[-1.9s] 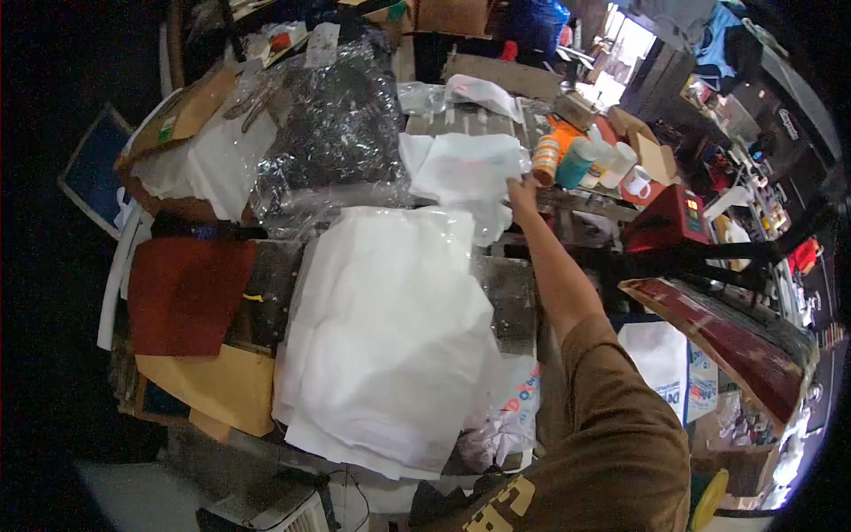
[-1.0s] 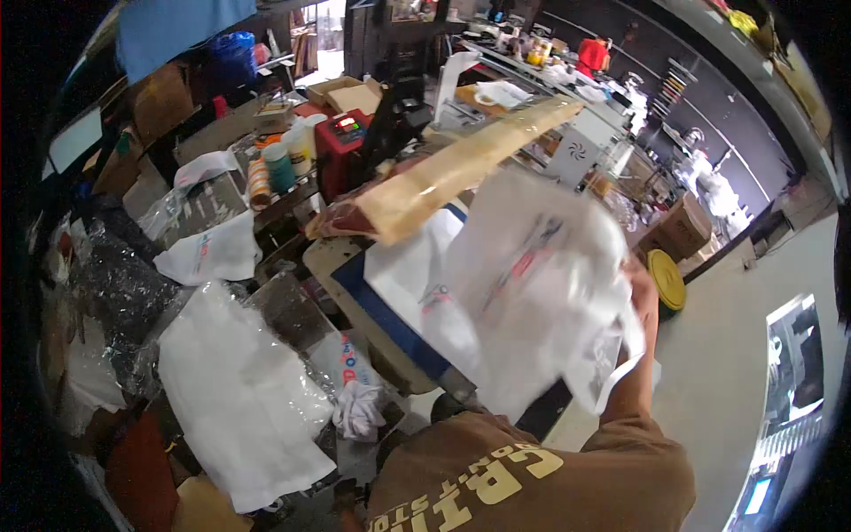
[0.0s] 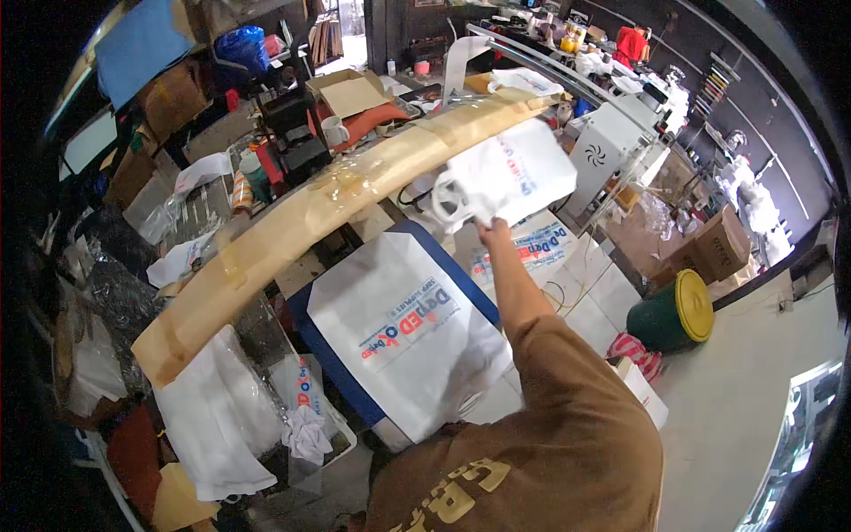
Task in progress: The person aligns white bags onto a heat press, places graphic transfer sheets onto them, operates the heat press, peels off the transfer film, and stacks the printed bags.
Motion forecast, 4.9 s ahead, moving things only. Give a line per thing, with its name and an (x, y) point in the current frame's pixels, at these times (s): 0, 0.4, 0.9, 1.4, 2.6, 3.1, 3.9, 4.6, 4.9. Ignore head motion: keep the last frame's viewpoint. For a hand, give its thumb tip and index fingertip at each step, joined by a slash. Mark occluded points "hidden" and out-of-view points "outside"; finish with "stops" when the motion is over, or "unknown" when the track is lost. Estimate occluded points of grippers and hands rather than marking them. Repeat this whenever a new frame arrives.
white printed tote bag: (512, 173) (491, 192) (490, 199) (490, 199) (490, 199) (490, 199) (496, 204) stops
clear logo transfer sheets: (532, 250) (532, 250) (532, 250) (521, 255) (529, 257) (522, 258) (523, 274) stops
left hand: (366, 487)/(366, 488) (368, 485)/(367, 486) (366, 477)/(365, 477) (371, 476)/(368, 476) (516, 265)/(503, 236) (515, 271)/(514, 238) (518, 240)/(496, 228) (441, 163)/(434, 165) (450, 180)/(440, 170)
right hand: (485, 211)/(490, 211) (469, 243)/(483, 243) (472, 260)/(476, 242) (521, 269)/(534, 253) (547, 257)/(551, 243) (544, 254)/(549, 234) (520, 230)/(518, 207) (509, 233)/(503, 207) (499, 230)/(495, 204)

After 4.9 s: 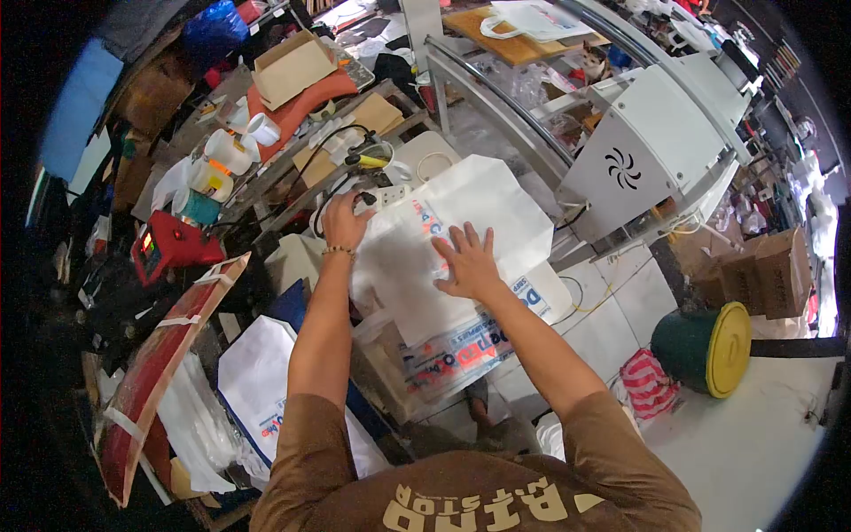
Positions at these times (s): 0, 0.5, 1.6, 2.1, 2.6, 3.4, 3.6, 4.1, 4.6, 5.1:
clear logo transfer sheets: (472, 346) (472, 346) (478, 343) (484, 339) (488, 341) (467, 261) (469, 260) (470, 271) (454, 284) (454, 284)
left hand: (371, 206)/(356, 192) (417, 248)/(409, 231) (486, 367)/(467, 325) (487, 367)/(463, 321) (486, 366)/(469, 333) (460, 286)/(448, 246) (454, 285)/(446, 245) (446, 280)/(433, 247) (416, 441)/(408, 429) (276, 448)/(261, 441)
right hand: (440, 283)/(440, 239) (442, 280)/(441, 236) (473, 291)/(484, 245) (481, 283)/(482, 246) (487, 273)/(482, 243) (495, 291)/(521, 253) (496, 295)/(519, 259) (502, 297)/(545, 247) (419, 410)/(422, 398) (357, 470)/(345, 452)

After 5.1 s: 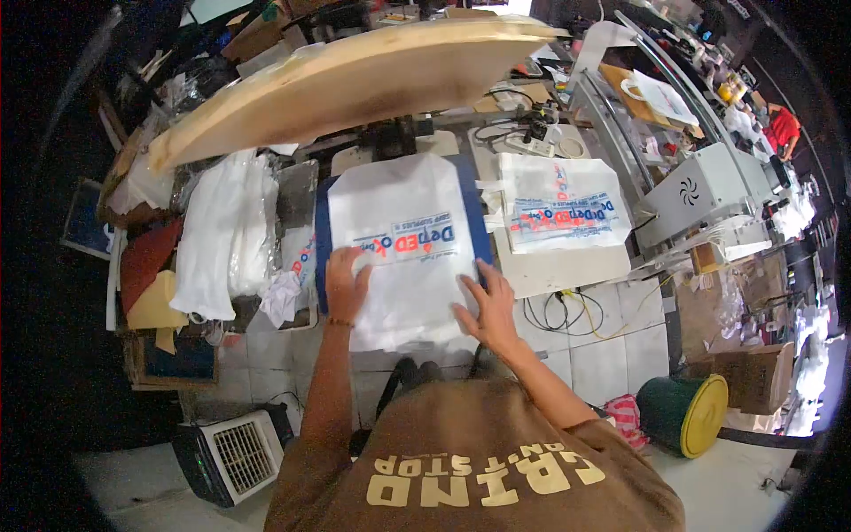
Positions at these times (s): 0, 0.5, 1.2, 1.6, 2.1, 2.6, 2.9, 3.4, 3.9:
translucent transfer backing film: (403, 239) (403, 239) (403, 239) (403, 239) (403, 239) (403, 239) (403, 239) (403, 239) (421, 243)
left hand: (365, 264)/(357, 248) (353, 240)/(345, 229) (379, 273)/(378, 274) (392, 283)/(391, 286) (412, 304)/(412, 304) (406, 291)/(405, 291) (413, 261)/(411, 250) (451, 256)/(448, 251) (435, 234)/(432, 235)

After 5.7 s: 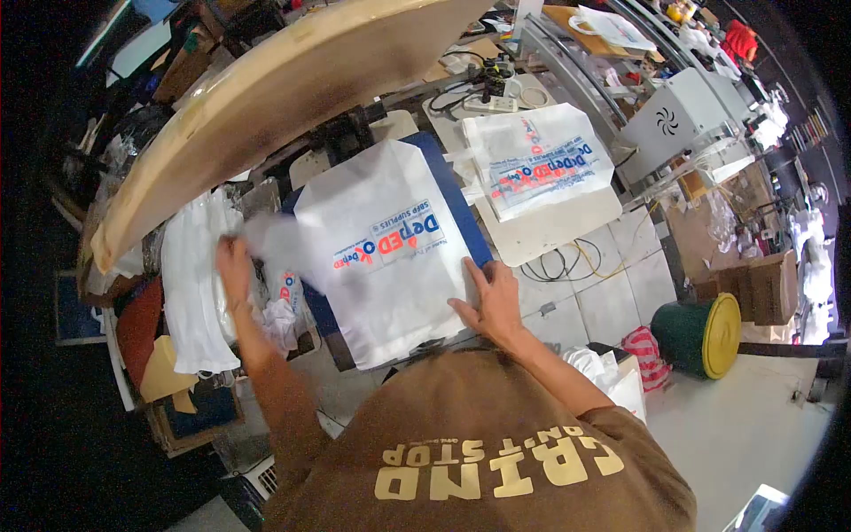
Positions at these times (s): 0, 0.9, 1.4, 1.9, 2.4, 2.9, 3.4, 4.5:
white printed tote bag: (386, 250) (659, 398) (632, 434) (627, 434) (607, 437) stops
blank white tote bag: hidden hidden hidden hidden (192, 307) (184, 297) (174, 345) (326, 403)
left hand: (240, 235)/(241, 242) (317, 370)/(311, 373) (335, 420)/(324, 430) (330, 401)/(322, 393) (337, 389)/(332, 387) (224, 313)/(201, 308) (178, 376)/(180, 360) (231, 427)/(203, 401)
right hand: (456, 300)/(470, 259) (619, 419)/(622, 421) (581, 423)/(571, 437) (578, 416)/(570, 419) (539, 406)/(537, 407) (466, 368)/(467, 375) (251, 345)/(260, 309) (474, 486)/(426, 444)

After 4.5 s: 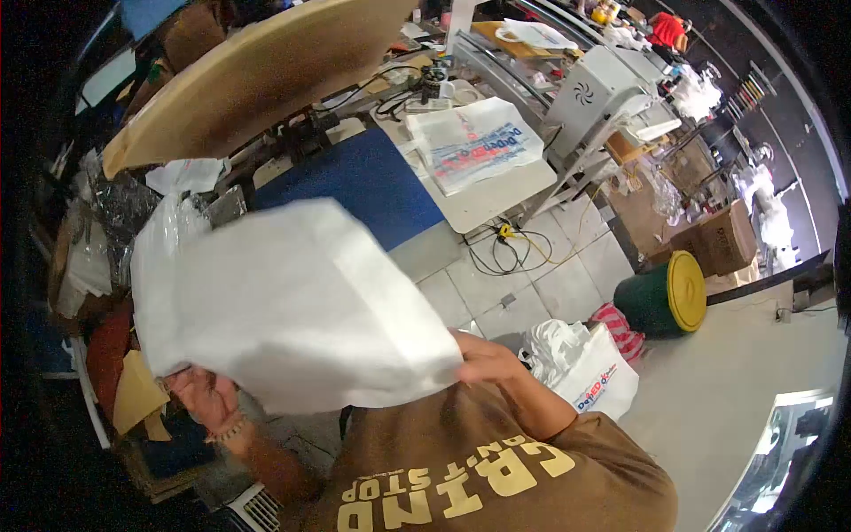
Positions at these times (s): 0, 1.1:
blank white tote bag: (299, 306) (347, 217)
left hand: (199, 366)/(172, 339) (299, 242)/(283, 234)
right hand: (464, 379)/(405, 354) (409, 248)/(421, 236)

